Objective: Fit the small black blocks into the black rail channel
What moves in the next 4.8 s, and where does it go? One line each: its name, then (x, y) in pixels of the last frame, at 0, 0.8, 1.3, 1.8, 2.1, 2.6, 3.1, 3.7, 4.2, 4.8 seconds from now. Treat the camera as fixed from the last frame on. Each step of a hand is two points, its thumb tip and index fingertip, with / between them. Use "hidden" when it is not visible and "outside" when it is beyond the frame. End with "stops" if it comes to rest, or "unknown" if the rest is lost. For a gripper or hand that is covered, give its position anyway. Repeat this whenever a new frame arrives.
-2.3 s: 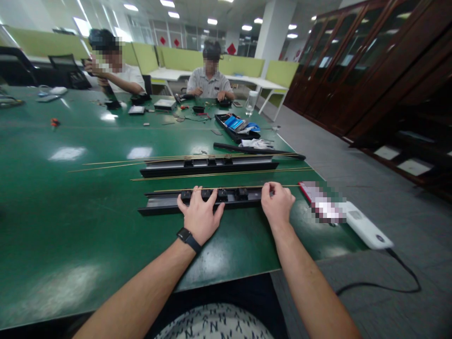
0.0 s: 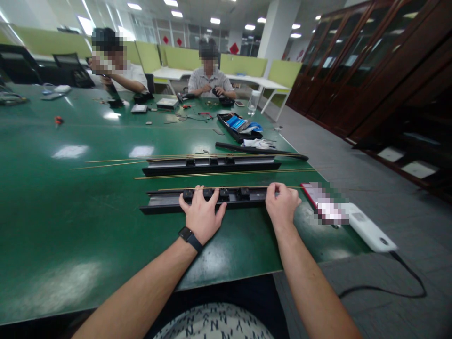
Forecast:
long thin brass rod: (252, 187) (260, 188) (262, 188) (264, 187) (265, 187) (266, 187) (267, 187) (265, 186) (271, 187) (272, 187)
right hand: (273, 185)/(270, 186) (278, 185)/(276, 187) (282, 185)/(281, 187) (285, 185)/(283, 185) (284, 185)/(285, 184) (286, 185)/(288, 184) (287, 185)/(289, 184) (284, 185)/(283, 184) (292, 184)/(298, 182) (307, 193)/(321, 195)

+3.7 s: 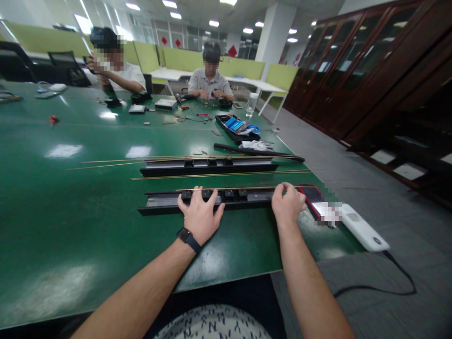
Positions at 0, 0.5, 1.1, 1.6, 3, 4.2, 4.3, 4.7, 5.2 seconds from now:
long thin brass rod: (263, 187) (269, 188) (269, 188) hidden (249, 187) (236, 188) (232, 188) (232, 188) (227, 188)
right hand: (281, 186)/(280, 185) (289, 185)/(294, 183) (304, 194)/(317, 196) unknown

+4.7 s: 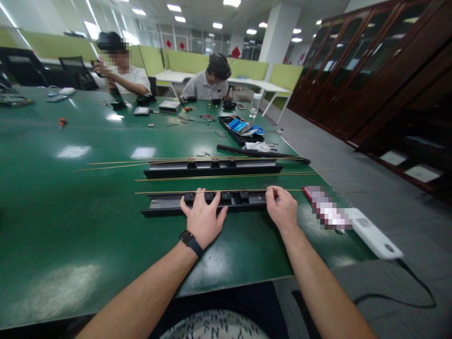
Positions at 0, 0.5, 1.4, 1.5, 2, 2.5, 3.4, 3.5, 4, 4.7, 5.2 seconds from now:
long thin brass rod: (234, 190) (230, 190) (220, 191) (219, 191) (213, 191) (208, 192) (201, 192) (200, 192) (197, 192) (192, 193) (191, 192)
right hand: (269, 189)/(266, 190) (267, 190)/(265, 190) (265, 190)/(264, 188) (264, 191)/(263, 189) (264, 191)/(263, 190) (264, 191)/(262, 189) stops

